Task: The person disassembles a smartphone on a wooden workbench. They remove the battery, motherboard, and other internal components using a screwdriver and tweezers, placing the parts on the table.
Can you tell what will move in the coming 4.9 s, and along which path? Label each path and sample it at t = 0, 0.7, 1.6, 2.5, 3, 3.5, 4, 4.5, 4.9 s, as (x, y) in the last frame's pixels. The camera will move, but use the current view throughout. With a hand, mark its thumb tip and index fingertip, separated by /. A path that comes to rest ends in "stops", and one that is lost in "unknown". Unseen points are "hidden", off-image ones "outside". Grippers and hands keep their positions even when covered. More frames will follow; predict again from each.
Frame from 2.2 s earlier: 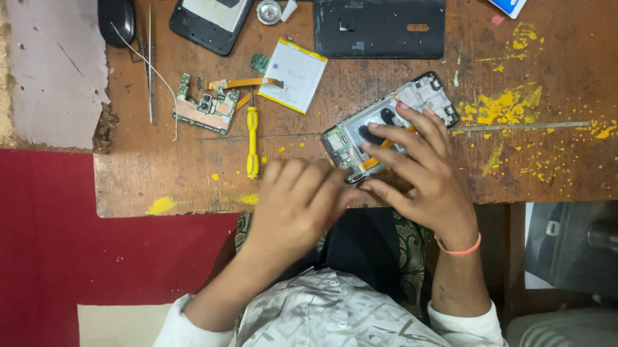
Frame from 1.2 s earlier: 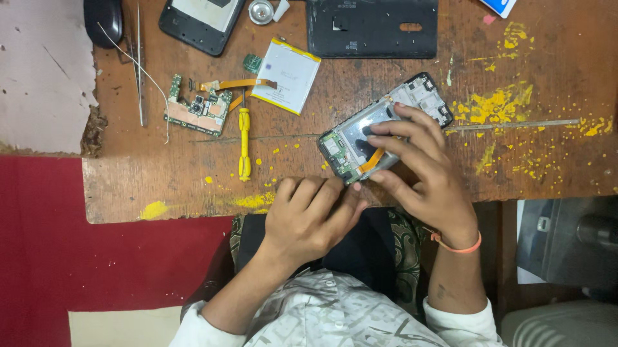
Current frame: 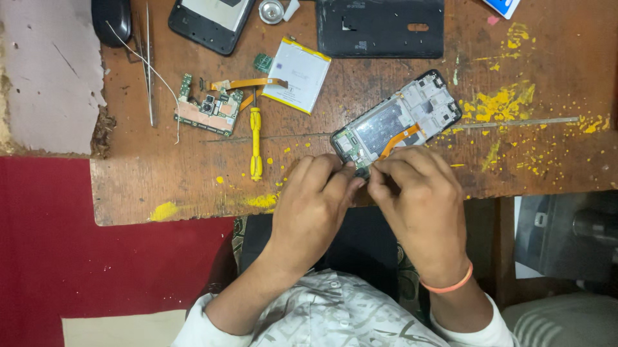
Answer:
phone frame with screen: (396, 123) (396, 122) (387, 130) (404, 117) (391, 124) (410, 104) (406, 110) (413, 123) (415, 134)
orange and black flex cable: (398, 139) (399, 132) (381, 146) (260, 109) (249, 114) stops
left hand: (359, 186)/(353, 166) (359, 187)/(350, 168) (355, 191)/(350, 170) (361, 184)/(347, 177) (355, 186)/(346, 177) (359, 188)/(346, 180) (358, 182)/(345, 183) (376, 196)/(340, 140) (384, 195)/(345, 130)
right hand: (375, 175)/(382, 166) (423, 147)/(427, 138) (390, 143)/(399, 134) (260, 98)/(248, 74) (355, 137)/(349, 107) (293, 98)/(290, 68) (266, 86)/(269, 63) (446, 7)/(447, 4) (434, 100)/(425, 66)

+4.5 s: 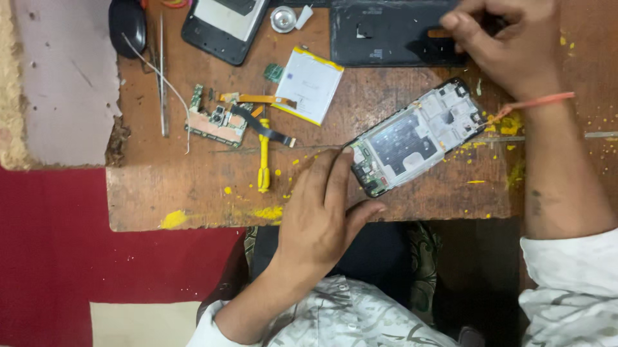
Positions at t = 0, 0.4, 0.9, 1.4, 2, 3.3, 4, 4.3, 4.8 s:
phone frame with screen: (417, 137) (419, 146) (413, 145) (406, 147) (407, 144) (409, 147) (408, 145) (415, 143) (414, 142)
yellow screwdriver: (265, 151) (265, 151) (265, 151) (265, 151) (209, 146) (192, 112) stops
metal tweezers: (161, 77) (161, 77) (161, 77) (161, 77) (161, 77) (154, 59) (311, 150) (335, 111) (314, 152)
orange flex cable: (257, 98) (257, 98) (257, 98) (257, 98) (257, 79) (246, 98) stops
left hand: (380, 207)/(344, 152) (388, 206)/(350, 143) (338, 181)/(334, 165) (268, 180)/(250, 136) (195, 146)/(213, 129) (127, 135)/(139, 106) (294, 190)/(293, 175) (333, 85)/(326, 99) (357, 162)/(363, 149)
right hand: (451, 22)/(453, 19) (438, 113)/(430, 79) (416, 139)/(401, 112) (402, 141)/(395, 111) (397, 139)/(389, 116) (397, 138)/(390, 122) (398, 132)/(395, 118) (395, 134)/(405, 110) (395, 130)/(399, 105)

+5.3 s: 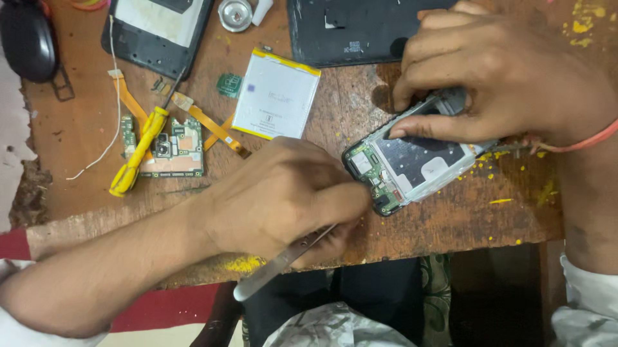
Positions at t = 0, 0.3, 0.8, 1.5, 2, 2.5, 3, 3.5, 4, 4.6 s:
phone frame with screen: (423, 154) (425, 157) (429, 158) (427, 158) (430, 155) (435, 160) (419, 132) (419, 133) (414, 133) (409, 136)
metal tweezers: (295, 251) (295, 254) (301, 262) (302, 262) (300, 266) (325, 229) (332, 194) (331, 191) (328, 192) (323, 194)
left hand: (337, 245)/(325, 219) (341, 246)/(334, 217) (340, 248)/(345, 224) (342, 248)/(344, 222) (341, 239)/(351, 223) (378, 215)/(379, 200) (360, 211)/(379, 158) (355, 185)/(375, 147) (349, 181)/(373, 146) (343, 181)/(363, 154)
right hand: (410, 135)/(415, 104) (411, 140)/(411, 111) (415, 142)/(416, 111) (413, 142)/(411, 112) (415, 143)/(415, 121) (408, 142)/(404, 115) (416, 202)/(406, 172) (418, 180)/(395, 161) (403, 179)/(386, 162) (403, 184)/(392, 163)

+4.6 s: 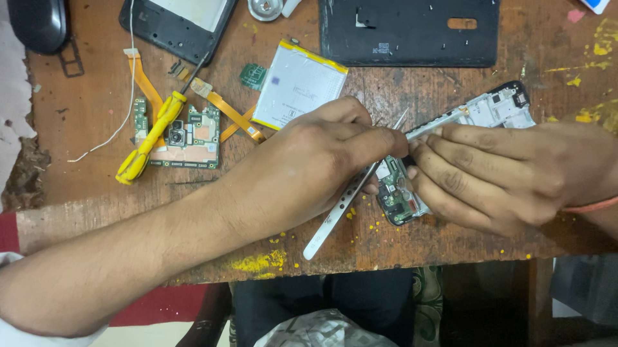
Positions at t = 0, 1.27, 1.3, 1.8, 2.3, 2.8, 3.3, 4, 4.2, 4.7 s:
phone frame with screen: (446, 135) (452, 140) (452, 141) (459, 143) (447, 162) (455, 172) (455, 171) (454, 167) (453, 167) (462, 159)
metal tweezers: (353, 188) (357, 188) (356, 188) (359, 189) (359, 189) (344, 298) (345, 293) (379, 284) (381, 285) (392, 273)
small green charging board: (395, 190) (395, 190) (395, 190) (395, 190) (395, 190) (395, 190) (395, 190) (395, 190) (395, 190) (420, 177)
left hand: (373, 176)/(399, 150) (360, 171)/(401, 148) (360, 171)/(401, 148) (365, 175)/(403, 148) (376, 187)/(407, 149) (381, 273)/(385, 260) (385, 265)/(387, 249) (400, 285)/(387, 281) (395, 285)/(382, 283) (401, 267)/(388, 278)
right hand: (431, 183)/(421, 161) (421, 214)/(417, 185) (421, 215)/(418, 185) (427, 207)/(412, 185) (462, 173)/(440, 161) (416, 149)/(409, 124) (416, 156)/(409, 119) (416, 149)/(405, 127) (418, 150)/(406, 128) (466, 207)/(423, 142)

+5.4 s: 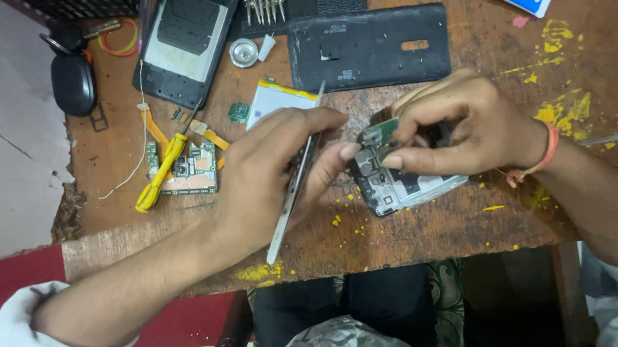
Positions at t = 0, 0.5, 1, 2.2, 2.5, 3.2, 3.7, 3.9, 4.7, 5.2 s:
phone frame with screen: (420, 178) (422, 182) outside stops
metal tweezers: (297, 178) (293, 198) (233, 251) outside outside (277, 301) (275, 286) (279, 282) (277, 287) (271, 285)
small green charging board: (377, 143) (370, 152) (273, 201) (157, 90) stops
left hand: (356, 154)/(342, 120) (357, 162)/(343, 153) (241, 228)/(257, 220) (164, 337)/outside outside (286, 293)/(274, 285) (286, 287)/(278, 277) (293, 285)/(285, 275) (291, 291)/(283, 283) (288, 285)/(281, 273)
right hand: (395, 166)/(410, 160) (394, 180)/(405, 171) (552, 156)/(528, 143) outside/(362, 339) outside (389, 326)/(379, 314) (404, 276)/(393, 260) (409, 278)/(389, 261) (387, 281)/(378, 273) (462, 316)/(446, 311)

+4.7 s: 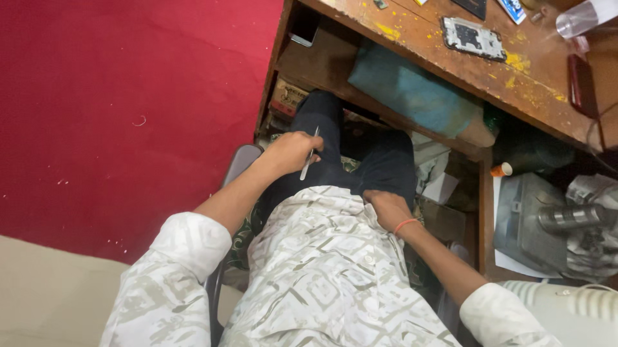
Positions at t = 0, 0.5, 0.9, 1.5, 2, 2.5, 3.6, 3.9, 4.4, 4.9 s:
phone frame with screen: (473, 40) (473, 40) (473, 40) outside outside outside outside outside outside outside
metal tweezers: (310, 154) (314, 142) (345, 129) (441, 14) outside outside outside outside outside outside
left hand: (318, 162)/(317, 151) (329, 144)/(325, 136) (370, 125)/(363, 118) (459, 16)/(453, 3) outside outside outside outside outside outside
right hand: (372, 206)/(366, 201) (457, 139)/(452, 127) (515, 11)/outside (467, 31)/(466, 27) (472, 11)/outside outside (470, 13)/(462, 11) (470, 15)/(462, 12) (470, 8)/outside outside

